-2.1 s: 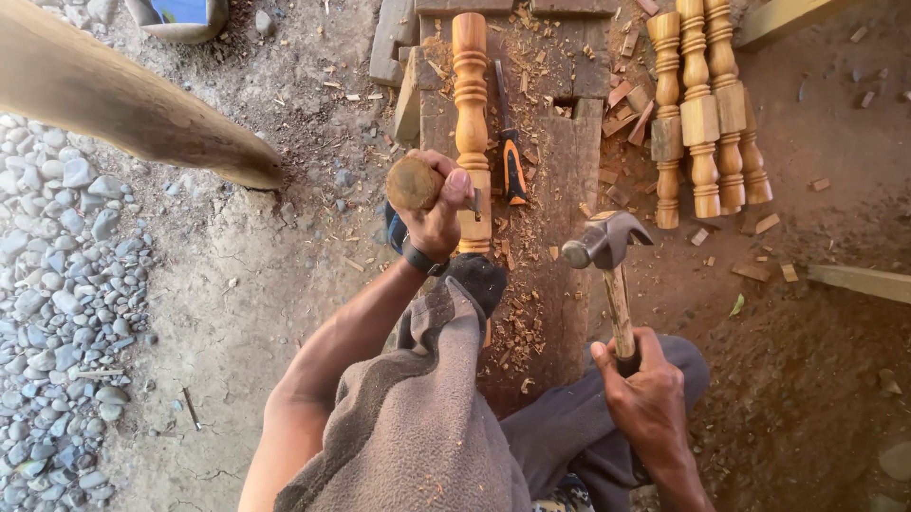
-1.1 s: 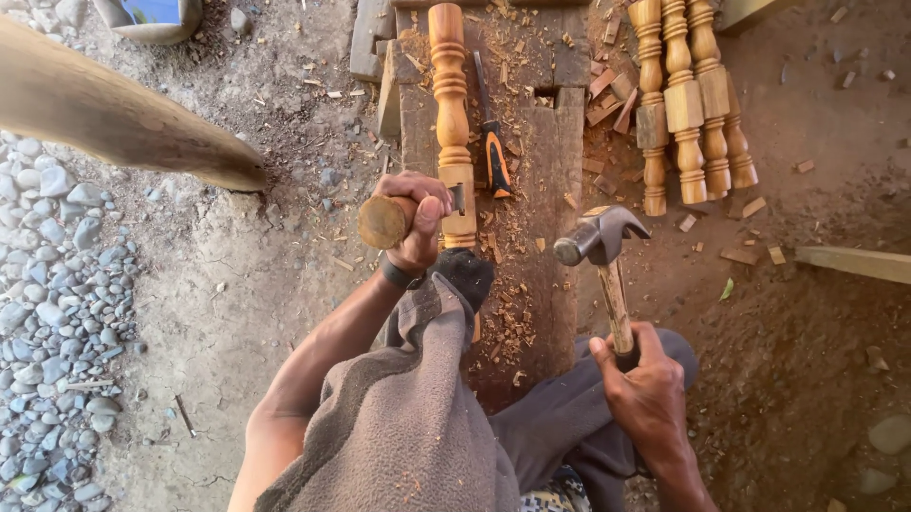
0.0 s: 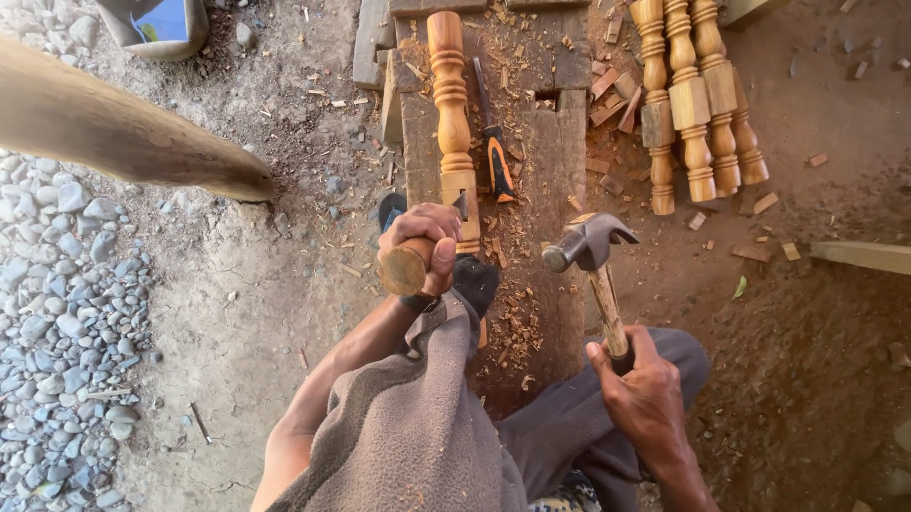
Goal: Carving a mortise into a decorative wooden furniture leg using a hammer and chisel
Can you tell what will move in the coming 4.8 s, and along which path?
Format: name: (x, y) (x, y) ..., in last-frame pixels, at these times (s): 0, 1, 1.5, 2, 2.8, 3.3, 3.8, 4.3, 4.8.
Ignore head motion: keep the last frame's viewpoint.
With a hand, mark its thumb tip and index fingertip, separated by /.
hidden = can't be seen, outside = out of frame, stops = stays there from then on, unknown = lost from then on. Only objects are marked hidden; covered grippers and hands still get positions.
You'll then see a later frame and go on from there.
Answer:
claw hammer with wooden handle: (602, 292) (565, 258) (561, 247) (548, 232) (561, 244) (595, 252) (587, 257) (548, 245) (552, 252)
wide chisel with wooden handle: (420, 252) (420, 209) hidden hidden (442, 202) (444, 164) (439, 177) hidden hidden
left hand: (449, 239)/(440, 234) (465, 186)/(444, 189) (451, 208)/(457, 197) (453, 188)/(452, 189) (503, 215)/(484, 183) (477, 162)/(469, 169) (474, 172)/(469, 182) (497, 214)/(492, 208) (509, 211)/(500, 185)
right hand: (593, 351)/(606, 352) (597, 301)/(604, 304) (613, 256)/(615, 261) (604, 257)/(606, 251) (593, 291)/(602, 287) (611, 310)/(622, 305) (605, 313)/(614, 308) (595, 288)/(593, 285) (608, 286)/(612, 274)

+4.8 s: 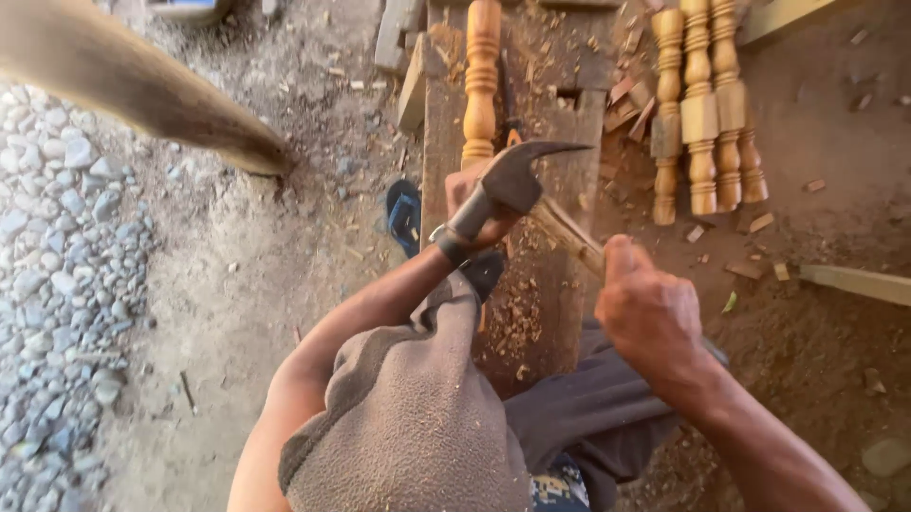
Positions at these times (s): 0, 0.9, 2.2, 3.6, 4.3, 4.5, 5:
claw hammer with wooden handle: (562, 230) (630, 214) (636, 256) (578, 237) (554, 222) (559, 217) (588, 298)
wide chisel with wooden handle: hidden (485, 206) (452, 151) (439, 200) (450, 221) (453, 228) (462, 244)
left hand: (524, 189)/(518, 162) (518, 208)/(504, 211) (495, 154)/(490, 156) (448, 169)/(447, 170) (528, 222)/(511, 168) (499, 211)/(482, 172) (489, 216)/(486, 228)
right hand: (614, 268)/(619, 256) (616, 281)/(629, 281) (615, 311)/(631, 319) (599, 288)/(609, 278) (611, 262)/(613, 251) (616, 258)/(620, 256) (591, 334)/(615, 340)

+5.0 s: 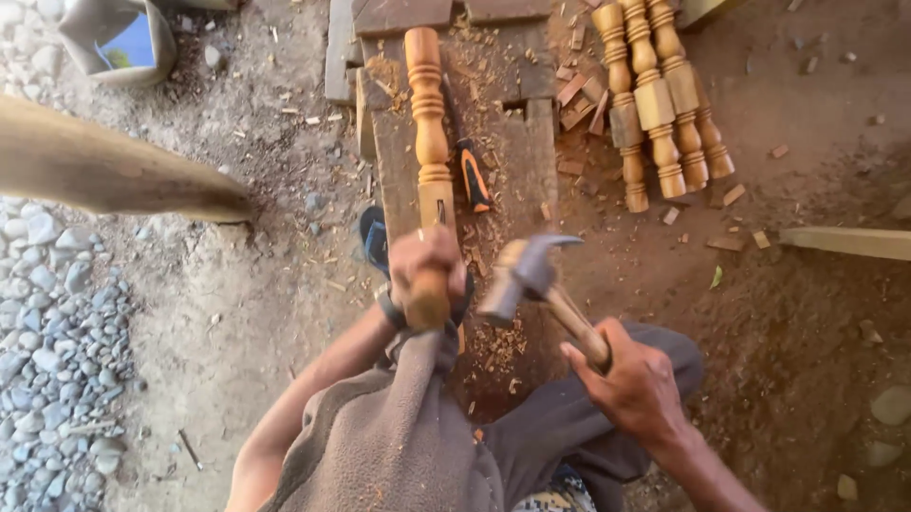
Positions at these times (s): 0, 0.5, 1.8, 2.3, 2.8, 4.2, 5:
claw hammer with wooden handle: (567, 313) (631, 399) (620, 365) (618, 372) (619, 368) (624, 286) (530, 232)
wide chisel with wooden handle: (431, 277) (534, 238) (514, 270) stops
narrow chisel with orange and black handle: (465, 149) (465, 149) (465, 149) (474, 149) (373, 215) (424, 239) hidden
left hand: (457, 243)/(455, 255) (525, 283)/(555, 271) (480, 157)/(448, 142) (473, 176)/(505, 160) (445, 239)/(410, 183) (486, 235)/(464, 236) (484, 234)/(477, 225)
right hand: (575, 349)/(599, 353) (612, 426)/(620, 432) (607, 396)/(613, 391) (608, 406)/(612, 409) (610, 398)/(613, 407) (592, 336)/(611, 345) (600, 274)/(586, 245)

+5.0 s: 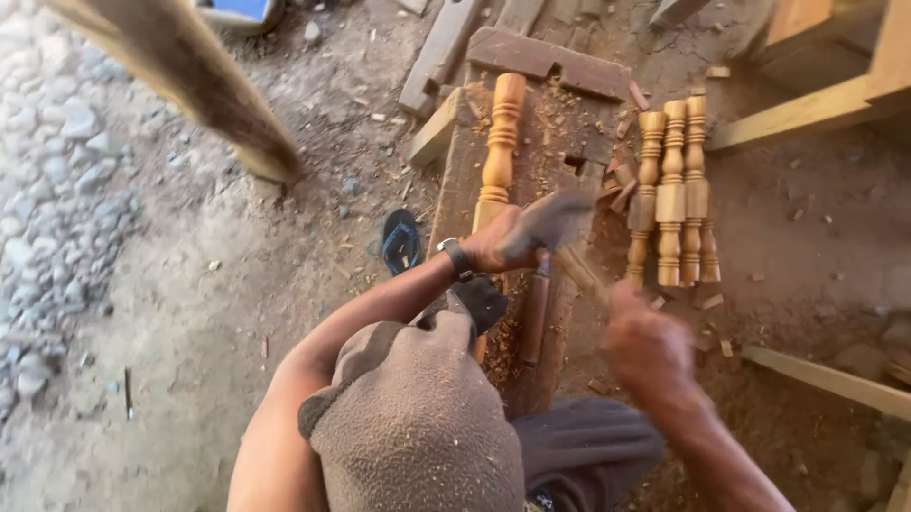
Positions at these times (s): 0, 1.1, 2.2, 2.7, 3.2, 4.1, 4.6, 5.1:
claw hammer with wooden handle: (581, 270) (594, 391) (597, 452) (539, 418) (547, 408) (545, 424) (547, 405) (543, 396)
narrow chisel with orange and black handle: hidden (495, 321) (509, 323) (503, 315) (500, 319) (504, 296) (490, 313) (493, 313)
left hand: (536, 263)/(530, 255) (518, 374)/(507, 360) (541, 361)/(526, 357) (528, 343)/(513, 338) (516, 358)/(516, 348) (531, 310)/(516, 313) (509, 349)/(499, 344) (513, 345)/(505, 341)
right hand: (633, 320)/(630, 291) (567, 430)/(574, 438) (567, 463)/(576, 470) (534, 439)/(555, 435) (538, 431)/(560, 424) (537, 431)/(561, 429) (533, 415)/(562, 414) (547, 409)/(557, 402)

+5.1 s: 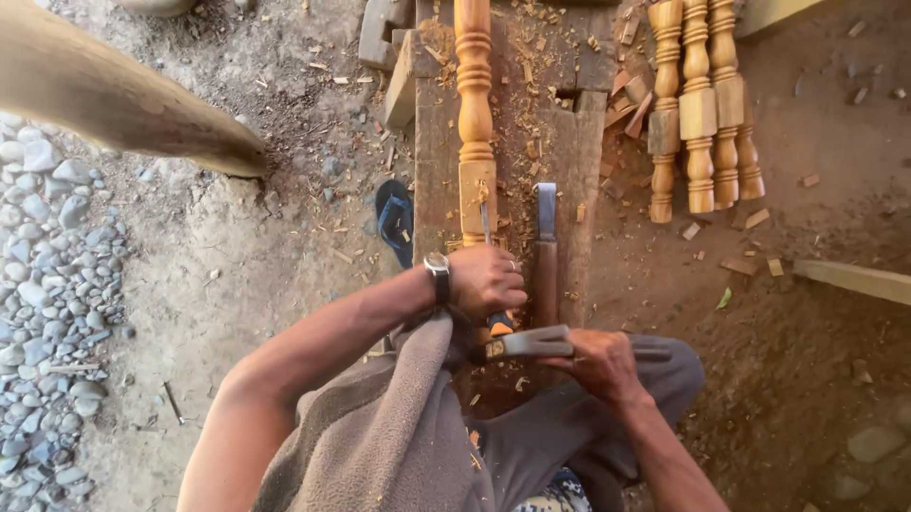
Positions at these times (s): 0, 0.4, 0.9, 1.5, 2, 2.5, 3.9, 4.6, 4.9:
claw hammer with wooden handle: (558, 351) (557, 372) (581, 371) (570, 375) (573, 370) (569, 369) (548, 226) (625, 239) (489, 309)
narrow chisel with orange and black handle: (492, 273) (494, 271) (411, 116) (446, 193) (399, 204) (439, 146) hidden (492, 164) (481, 208)
left hand: (519, 305)/(510, 301) (514, 300)/(503, 295) (453, 82)/(441, 107) (484, 184)/(484, 180) (452, 198)/(465, 167) (470, 141)/(463, 124) (519, 176)/(509, 168) (520, 169)/(507, 161) (523, 220)/(504, 213)
right hand: (564, 364)/(574, 356) (548, 371)/(584, 364) (569, 378)/(591, 375) (563, 388)/(592, 398) (575, 380)/(596, 393) (568, 378)/(589, 388) (560, 263)/(577, 268) (590, 256)/(612, 260) (510, 318)/(539, 324)

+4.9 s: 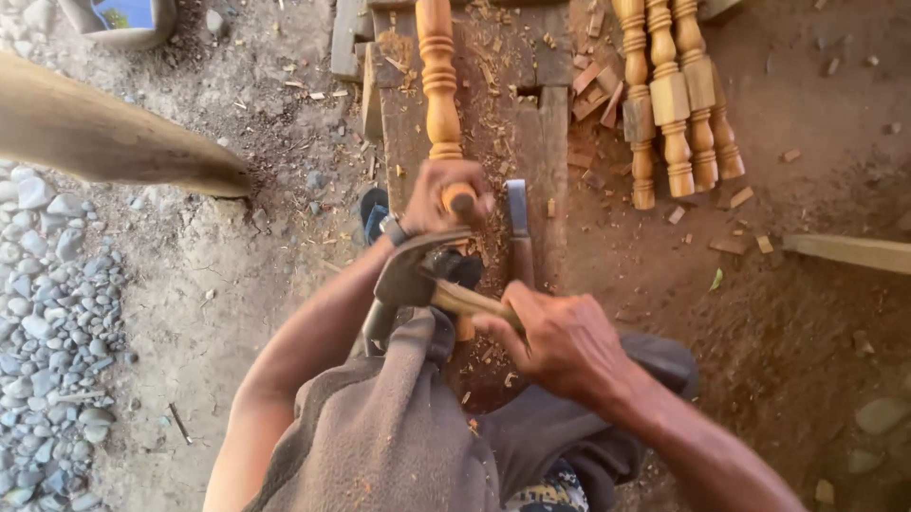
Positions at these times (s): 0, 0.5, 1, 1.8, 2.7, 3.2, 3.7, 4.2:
claw hammer with wooden handle: (467, 303) (614, 243) (606, 268) (611, 373) (654, 364) (660, 345) (665, 326) (702, 330)
narrow chisel with orange and black handle: (457, 203) (460, 113) (455, 158) (493, 241) (502, 233) (489, 211) (497, 229) (481, 214)
left hand: (498, 213)/(480, 207) (496, 93)/(489, 93) (488, 170)/(471, 173) (536, 255)/(521, 251) (541, 247)/(532, 232) (524, 215)/(515, 215) (522, 242)/(521, 223) (513, 220)/(500, 212)
right hand: (487, 310)/(517, 314) (615, 269)/(600, 306) (603, 297)/(598, 322) (602, 382)/(617, 370) (646, 370)/(644, 349) unknown

